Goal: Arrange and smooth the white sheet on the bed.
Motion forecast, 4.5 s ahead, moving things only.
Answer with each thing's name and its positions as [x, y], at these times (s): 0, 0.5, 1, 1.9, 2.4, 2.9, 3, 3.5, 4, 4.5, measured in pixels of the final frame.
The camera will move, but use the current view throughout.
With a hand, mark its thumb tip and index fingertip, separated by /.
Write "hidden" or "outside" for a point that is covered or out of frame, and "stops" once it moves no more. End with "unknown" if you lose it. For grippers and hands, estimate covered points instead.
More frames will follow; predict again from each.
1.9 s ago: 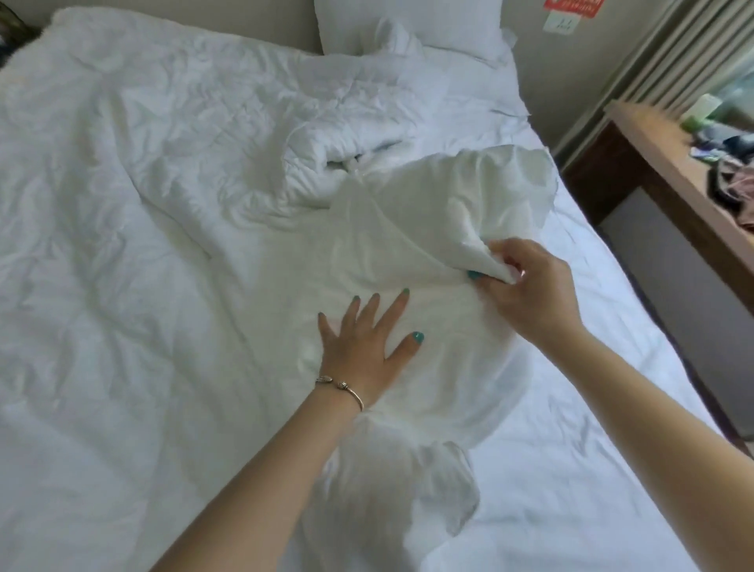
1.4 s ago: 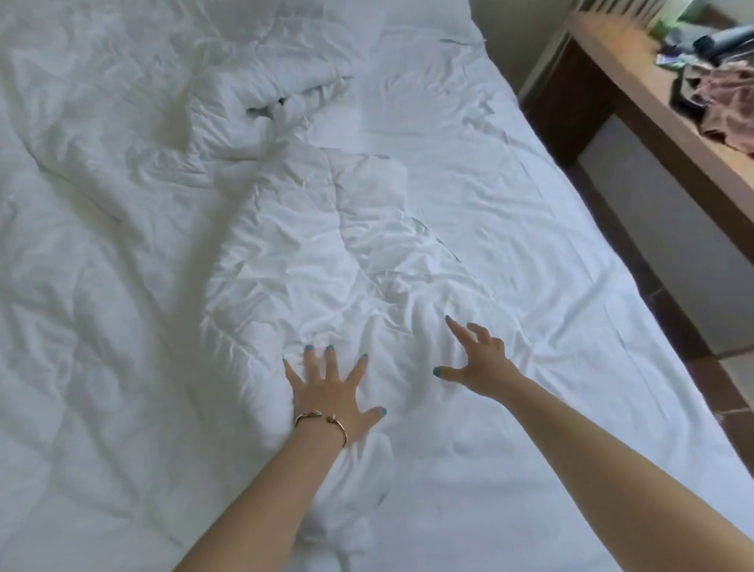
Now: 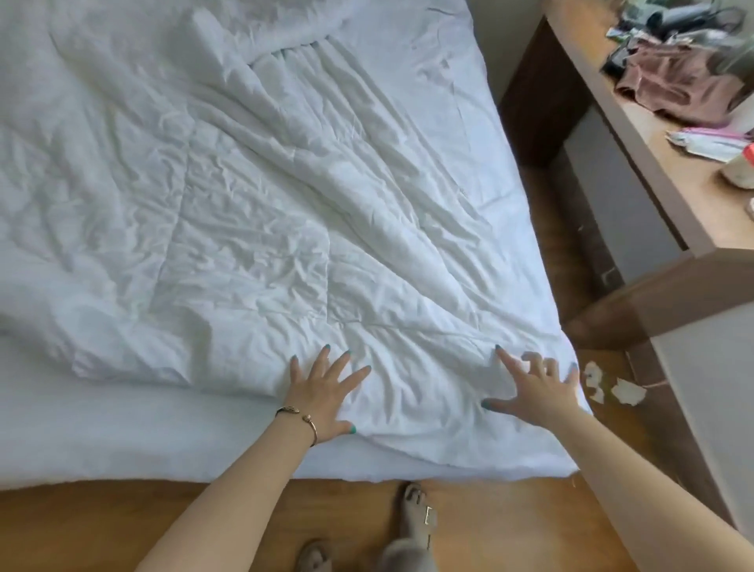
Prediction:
white quilted duvet: [247, 212] [341, 230] [314, 239] [54, 205] outside outside outside outside outside outside
left hand: [357, 423]/[368, 362] [400, 376]/[403, 345] [449, 444]/[431, 400] outside outside outside outside outside outside outside
right hand: [480, 401]/[499, 345] [480, 375]/[479, 333] [502, 394]/[517, 359] [80, 388]/[79, 338] [27, 413]/[54, 399] outside outside outside outside outside

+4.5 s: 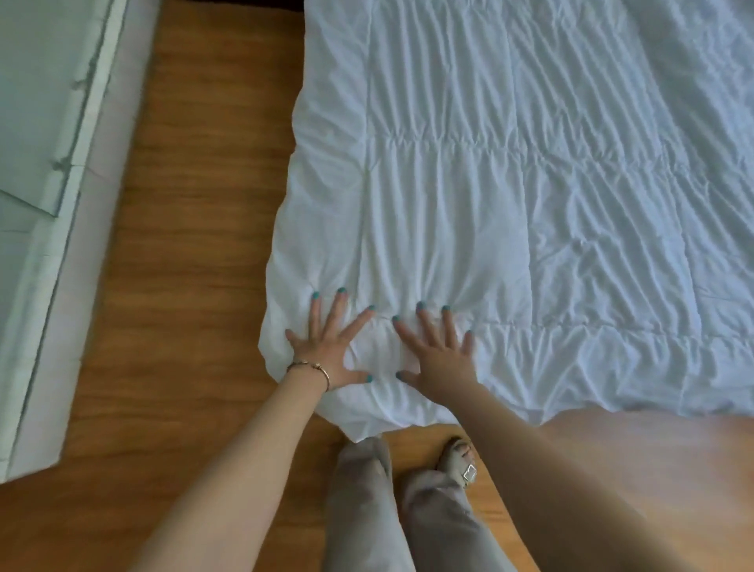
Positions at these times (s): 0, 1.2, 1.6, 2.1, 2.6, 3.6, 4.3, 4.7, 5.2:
white quilted duvet: [518, 195] [578, 218] [659, 212] [676, 233] [714, 205] outside outside outside outside
left hand: [370, 378]/[368, 307] [717, 459]/[687, 451] outside outside outside outside outside outside outside
right hand: [399, 371]/[400, 314] [739, 421]/[716, 413] outside outside outside outside outside outside outside

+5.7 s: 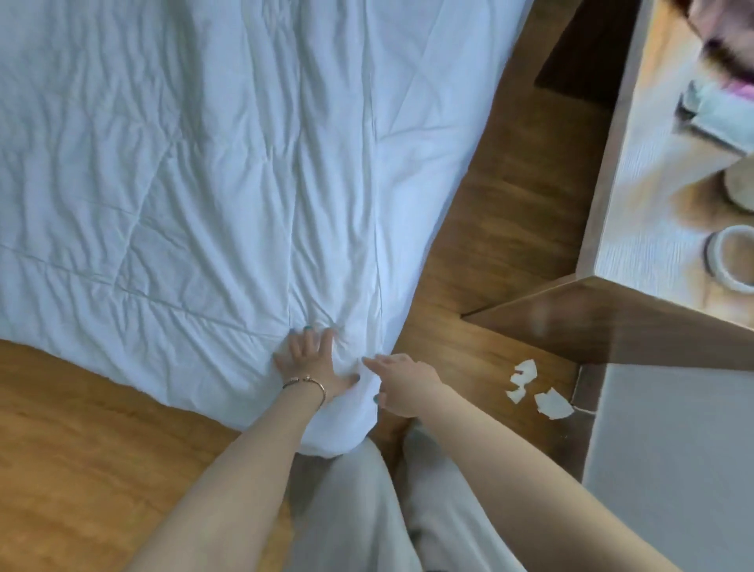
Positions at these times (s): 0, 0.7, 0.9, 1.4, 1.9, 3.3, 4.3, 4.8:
white quilted duvet: [200, 177] [141, 118] [141, 118] [141, 118] [228, 89] [269, 87] [270, 105] [244, 30]
left hand: [355, 375]/[329, 326] [366, 225]/[351, 231] [364, 205]/[348, 219] [374, 77]/[344, 71] [358, 86]/[328, 61] [442, 223]/[390, 196] [416, 217]/[372, 224] [429, 80]/[392, 80]
right hand: [377, 392]/[362, 353] [417, 216]/[430, 208] [406, 190]/[414, 182] [374, 52]/[337, 32] [361, 29]/[323, 27] [468, 158]/[411, 158] [445, 148]/[414, 148] [455, 20]/[433, 30]

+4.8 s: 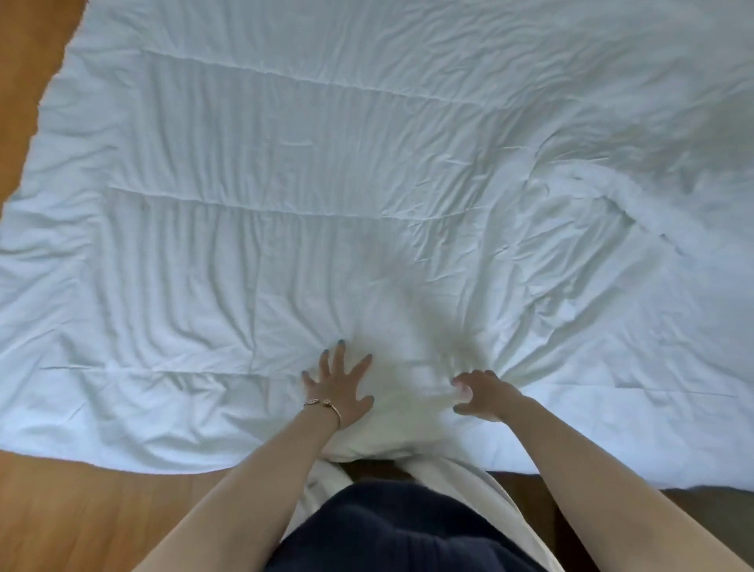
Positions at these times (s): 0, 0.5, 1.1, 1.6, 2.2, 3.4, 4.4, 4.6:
white quilted duvet: [342, 200] [446, 208] [562, 181] [604, 196] [588, 189] [722, 258] outside outside
left hand: [372, 397]/[368, 354] [526, 411]/[514, 388] [637, 340]/[646, 297] [679, 291]/[676, 257] [639, 251]/[664, 223] [749, 453]/[710, 414] outside outside
right hand: [455, 407]/[452, 380] [599, 381]/[579, 344] [664, 319]/[650, 294] [693, 283]/[707, 241] [696, 244]/[702, 203] outside outside outside

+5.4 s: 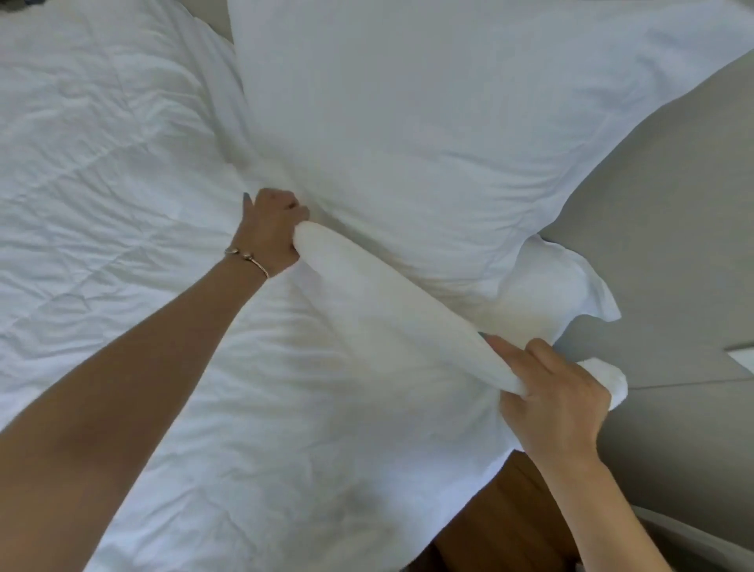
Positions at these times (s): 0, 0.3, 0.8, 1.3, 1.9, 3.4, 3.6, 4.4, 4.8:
white quilted duvet: [177, 271] [182, 298] [101, 397] [85, 514] outside outside outside outside outside
left hand: [294, 241]/[301, 225] [327, 264]/[307, 210] [321, 462]/[324, 412] outside outside outside outside outside [237, 568]/[226, 538]
right hand: [516, 382]/[491, 339] [500, 384]/[528, 348] [422, 428]/[445, 376] outside outside outside outside outside [314, 506]/[306, 468]

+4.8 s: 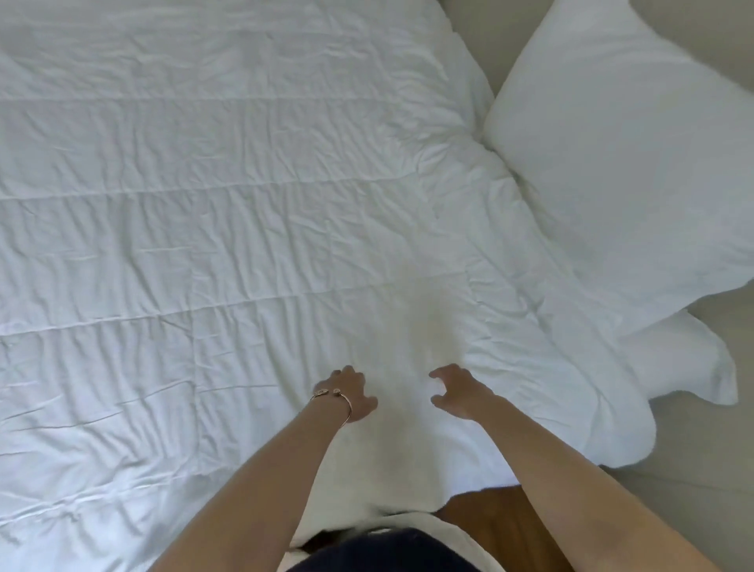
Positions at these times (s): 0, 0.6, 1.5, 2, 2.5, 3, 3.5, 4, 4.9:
white quilted duvet: [247, 236] [363, 300] [397, 303] [386, 262] [315, 225] [290, 219] [157, 129] [34, 18] [308, 4]
left hand: [376, 395]/[363, 378] [490, 451]/[488, 422] [525, 440]/[531, 403] [654, 451]/[645, 345] [596, 259]/[659, 232] [525, 214]/[597, 171] [441, 133]/[556, 9] [167, 52]/outside outside
right hand: [434, 393]/[430, 369] [591, 481]/[573, 439] [605, 428]/[621, 396] [640, 319]/[642, 308] [632, 349]/[695, 229] outside outside outside outside

